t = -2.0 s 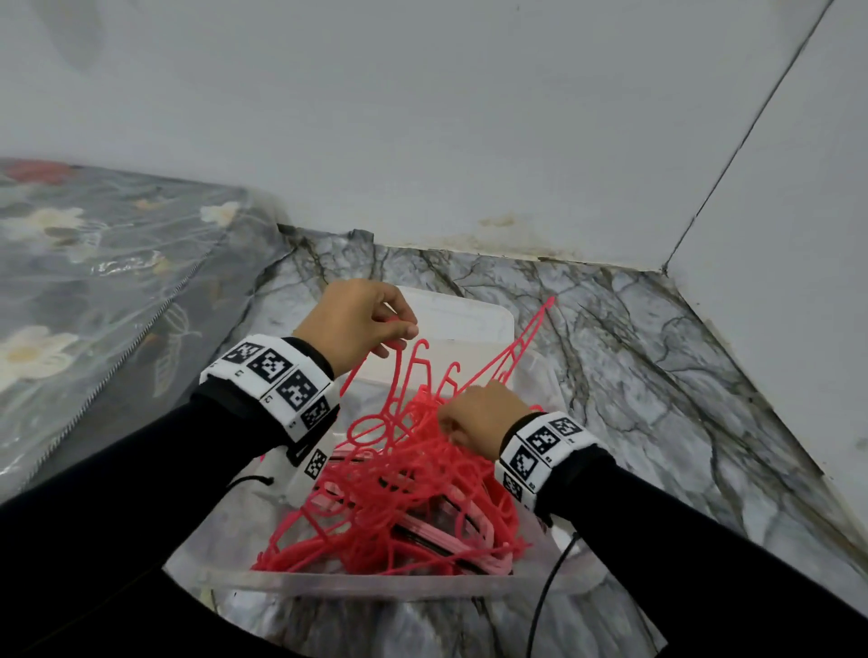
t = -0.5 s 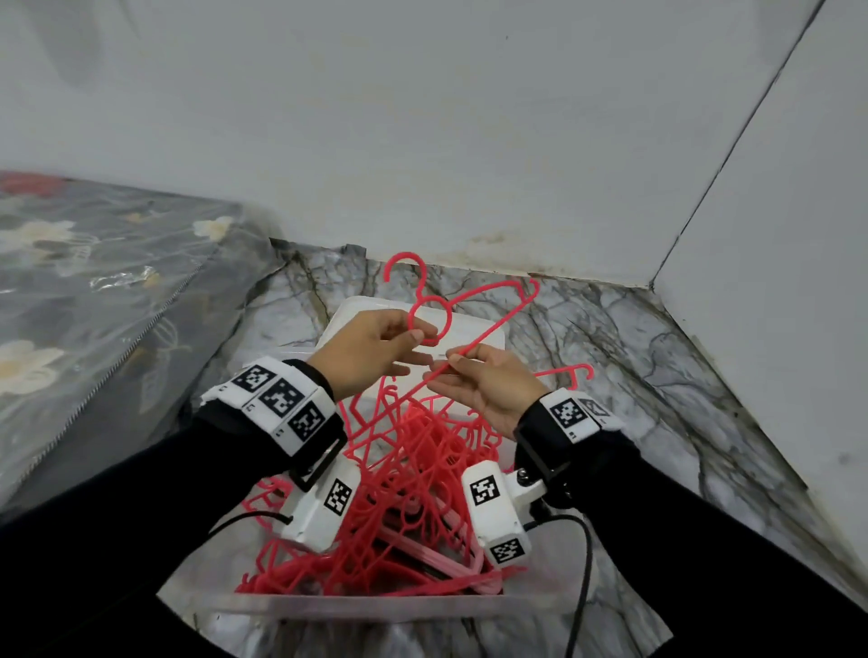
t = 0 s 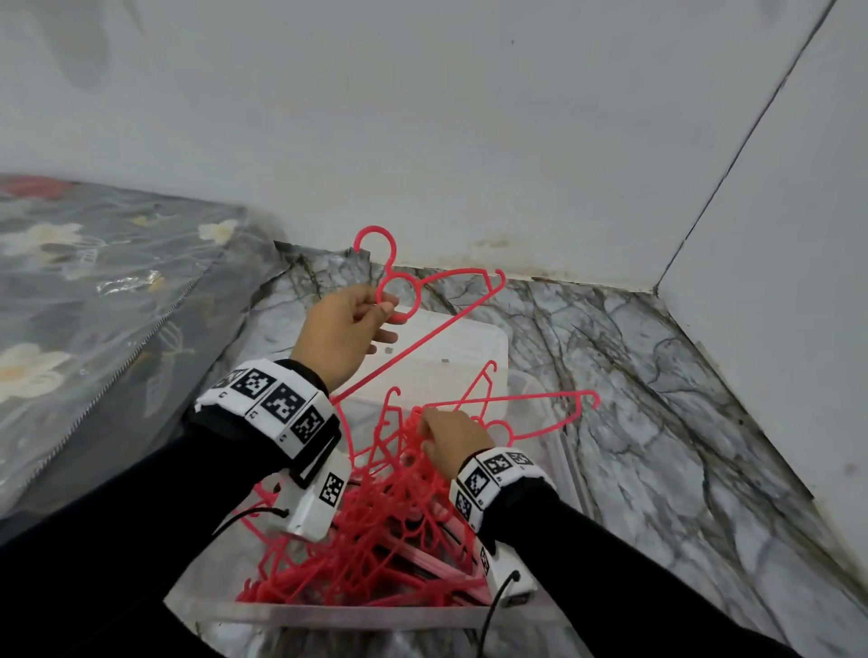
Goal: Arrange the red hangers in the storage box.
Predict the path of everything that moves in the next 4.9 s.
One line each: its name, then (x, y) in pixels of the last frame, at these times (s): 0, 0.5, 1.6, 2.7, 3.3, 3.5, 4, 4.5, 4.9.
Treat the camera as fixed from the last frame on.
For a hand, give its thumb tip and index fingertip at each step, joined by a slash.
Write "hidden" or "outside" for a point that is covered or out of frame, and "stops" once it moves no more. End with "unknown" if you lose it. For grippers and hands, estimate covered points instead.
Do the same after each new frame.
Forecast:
bunch of red hangers: (404, 309) (372, 302) (421, 370) (451, 356) (417, 319) (406, 321) (395, 315) (401, 320) (387, 301)
red plastic hanger: hidden (450, 366) (420, 384) hidden hidden hidden hidden hidden hidden
red plastic hanger: hidden hidden hidden hidden hidden (524, 423) (539, 398) (539, 405) (539, 354)
left hand: (383, 299)/(396, 301) (357, 291)/(358, 304) (424, 341)/(412, 378) (447, 350)/(435, 363) (404, 309)/(393, 321) (390, 302)/(374, 321) (378, 294)/(363, 314) (383, 300)/(367, 319) (370, 281)/(354, 302)
right hand: (430, 436)/(424, 428) (489, 334)/(487, 331) (465, 385)/(445, 378) (482, 351)/(482, 343) (512, 442)/(501, 443) (520, 430)/(509, 437) (537, 395)/(521, 404) (555, 399)/(542, 402) (569, 346)/(552, 338)

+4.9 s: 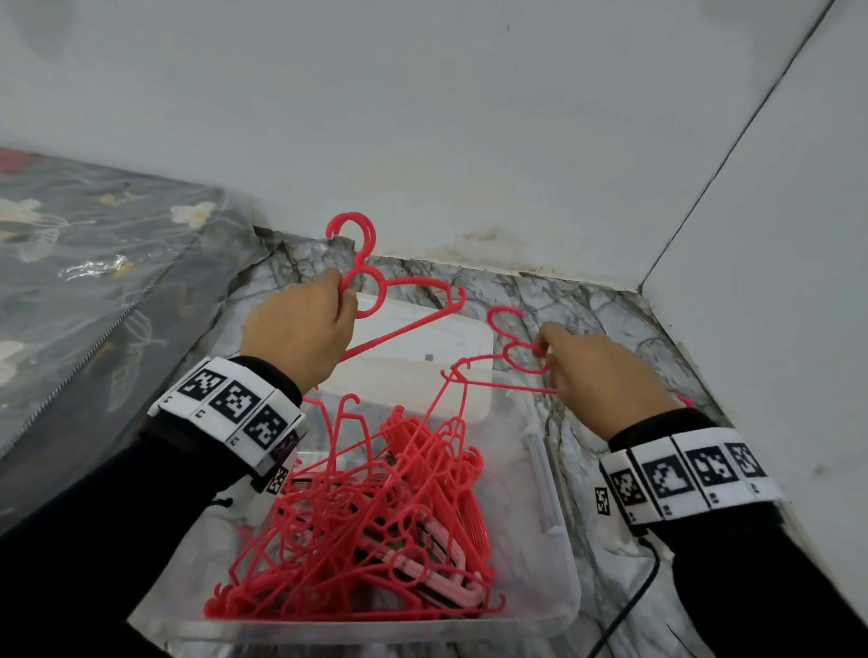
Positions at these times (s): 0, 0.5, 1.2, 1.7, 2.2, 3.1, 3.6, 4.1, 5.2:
bunch of red hangers: (369, 301) (386, 305) (410, 321) (428, 345) (413, 343) (361, 306) (345, 266) (347, 297) (409, 378)
red plastic hanger: (526, 361) (493, 342) (482, 331) (446, 340) hidden hidden hidden hidden hidden
left hand: (351, 281)/(334, 301) (375, 290)/(359, 312) (427, 320)/(392, 333) (429, 332)/(399, 342) (404, 325)/(371, 330) (347, 287)/(321, 301) (331, 251)/(307, 263) (334, 280)/(309, 292) (399, 364)/(371, 364)
right hand: (557, 354)/(540, 345) (496, 348)/(484, 344) (467, 330)/(455, 337) (457, 333)/(450, 330) (459, 357)/(448, 324) (364, 426)/(354, 429) (452, 386)/(440, 391) (379, 459)/(368, 458) (446, 321)/(438, 311)

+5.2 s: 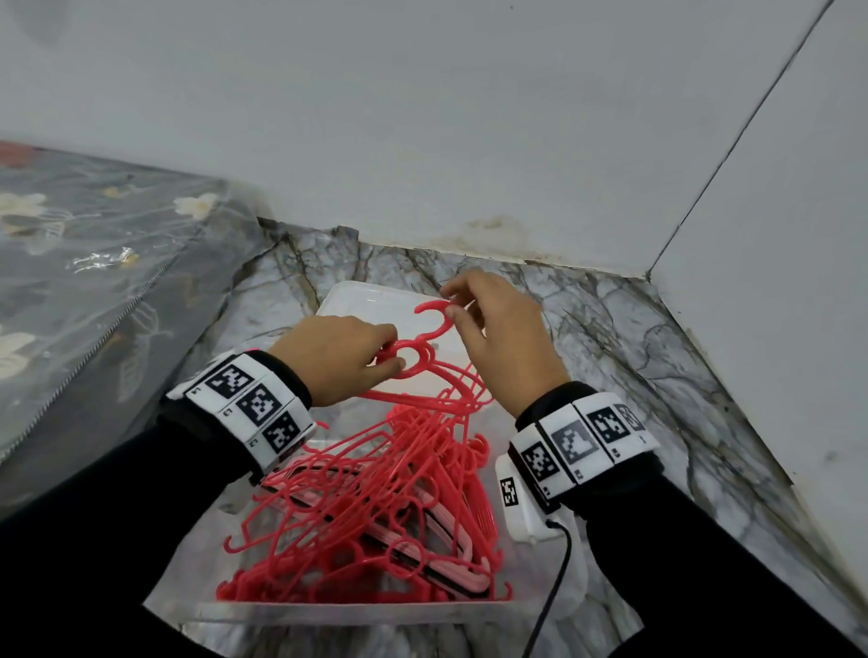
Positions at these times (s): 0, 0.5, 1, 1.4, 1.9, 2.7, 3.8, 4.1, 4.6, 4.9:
bunch of red hangers: (414, 364) (383, 321) (361, 299) (358, 297) (358, 306) (358, 287) (367, 273) (428, 308) (424, 347) (417, 353)
red plastic hanger: hidden hidden hidden hidden hidden (423, 394) (487, 321) (448, 315) hidden hidden
left hand: (404, 351)/(376, 351) (373, 314)/(357, 313) (349, 292)/(328, 295) (343, 290)/(323, 299) (347, 297)/(327, 304) (345, 278)/(321, 291) (376, 266)/(344, 296) (441, 319)/(413, 330) (426, 329)/(397, 349) (414, 328)/(384, 341)
right hand: (450, 306)/(442, 296) (402, 444)/(378, 443) (391, 401)/(384, 403) (427, 470)/(419, 469) (427, 440)/(420, 440) (471, 468)/(475, 459) (424, 371)/(434, 377) (384, 390)/(382, 386) (463, 360)/(455, 313) (459, 364)/(442, 334)

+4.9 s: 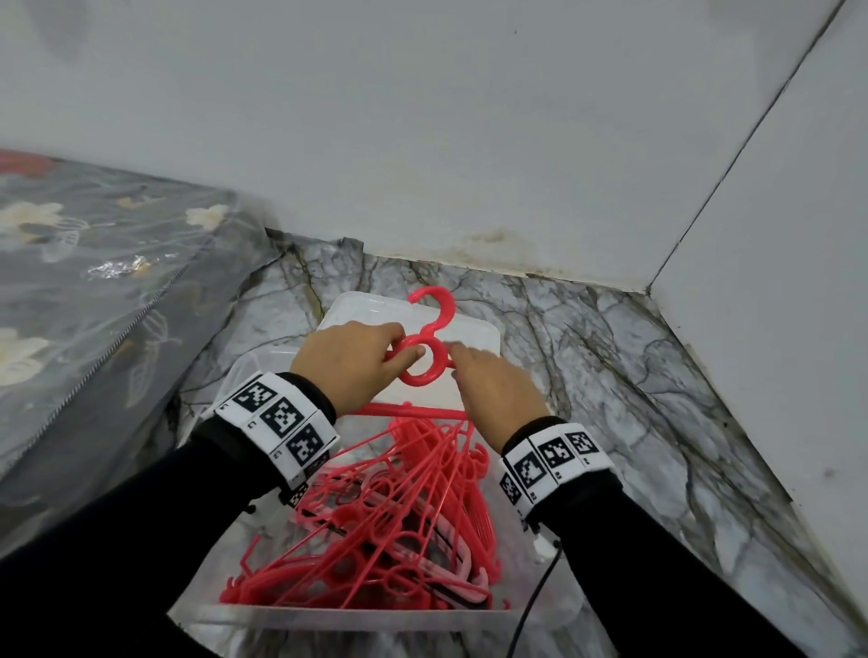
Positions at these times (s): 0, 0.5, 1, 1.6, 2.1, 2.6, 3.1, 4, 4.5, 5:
bunch of red hangers: (420, 364) (368, 328) (364, 316) (374, 319) (362, 309) (364, 312) (389, 355) (393, 327) (400, 338) (404, 351)
red plastic hanger: hidden hidden hidden hidden (389, 413) (433, 334) (433, 330) (428, 348) (435, 363) (431, 383)
left hand: (418, 339)/(388, 352) (359, 309)/(329, 319) (361, 299)/(330, 308) (367, 303)/(337, 309) (358, 291)/(326, 302) (369, 313)/(337, 314) (398, 373)/(365, 353) (396, 321)/(371, 336) (410, 332)/(381, 346) (410, 346)/(384, 360)
right hand: (460, 375)/(445, 346) (415, 467)/(396, 452) (425, 395)/(415, 397) (414, 453)/(401, 455) (470, 393)/(454, 396) (503, 365)/(491, 365) (504, 360)/(490, 359) (444, 374)/(445, 366) (438, 380)/(444, 373) (427, 373)/(430, 370)

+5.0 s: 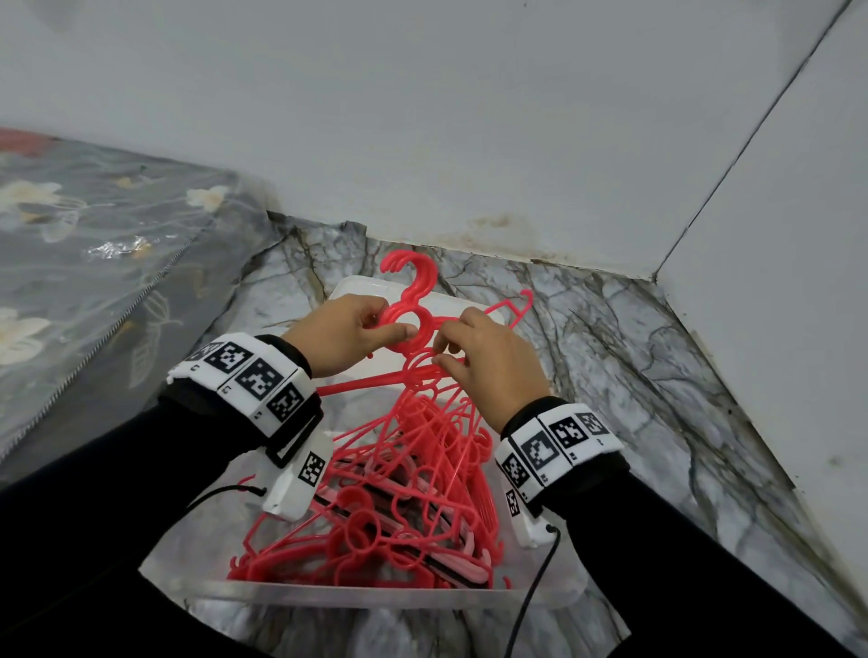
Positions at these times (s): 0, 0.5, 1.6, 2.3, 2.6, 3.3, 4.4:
bunch of red hangers: (410, 331) (415, 316) (411, 320) (392, 292) (381, 272) (408, 272) (402, 246)
red plastic hanger: hidden hidden hidden (384, 446) (399, 378) (478, 294) hidden
left hand: (415, 326)/(389, 340) (422, 310)/(388, 325) (402, 307)/(376, 323) (385, 287)/(356, 299) (374, 267)/(344, 282) (418, 261)/(390, 290) (399, 230)/(384, 265)
right hand: (433, 353)/(436, 350) (425, 367)/(430, 361) (463, 340)/(464, 341) (411, 451)/(390, 445) (433, 390)/(410, 377) (459, 301)/(462, 293) (375, 425)/(367, 420)

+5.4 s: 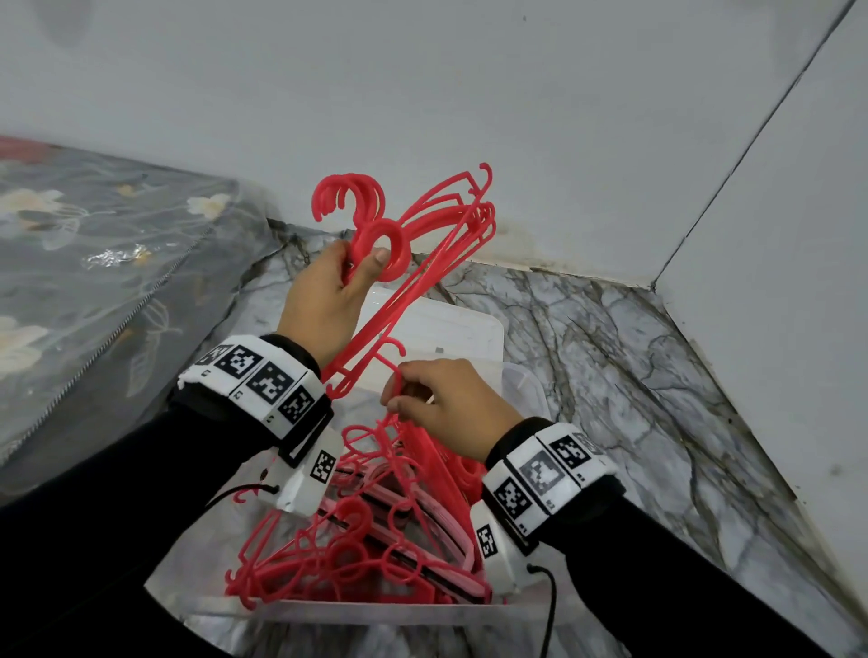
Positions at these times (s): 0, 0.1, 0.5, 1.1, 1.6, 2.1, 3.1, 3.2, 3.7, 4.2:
bunch of red hangers: (393, 258) (393, 260) (398, 260) (408, 289) (426, 299) (403, 293) (396, 299) (391, 302) (400, 320) (427, 342)
red plastic hanger: (359, 434) (357, 437) (354, 449) (422, 381) (414, 378) (403, 367) (405, 374) (403, 376) (402, 384) hidden
left hand: (386, 243)/(368, 272) (388, 245)/(369, 277) (390, 244)/(376, 265) (427, 288)/(399, 298) (426, 296)/(400, 312) (406, 286)/(386, 301) (402, 293)/(378, 305) (397, 296)/(372, 309) (411, 312)/(372, 329) (431, 348)/(397, 347)
right hand: (392, 398)/(387, 403) (386, 399)/(381, 404) (388, 416)/(385, 419) (464, 322)/(455, 319) (430, 367)/(452, 356) (478, 362)/(477, 360) (424, 359)/(440, 321) (421, 360)/(418, 324) (427, 373)/(429, 368) (453, 339)/(466, 329)

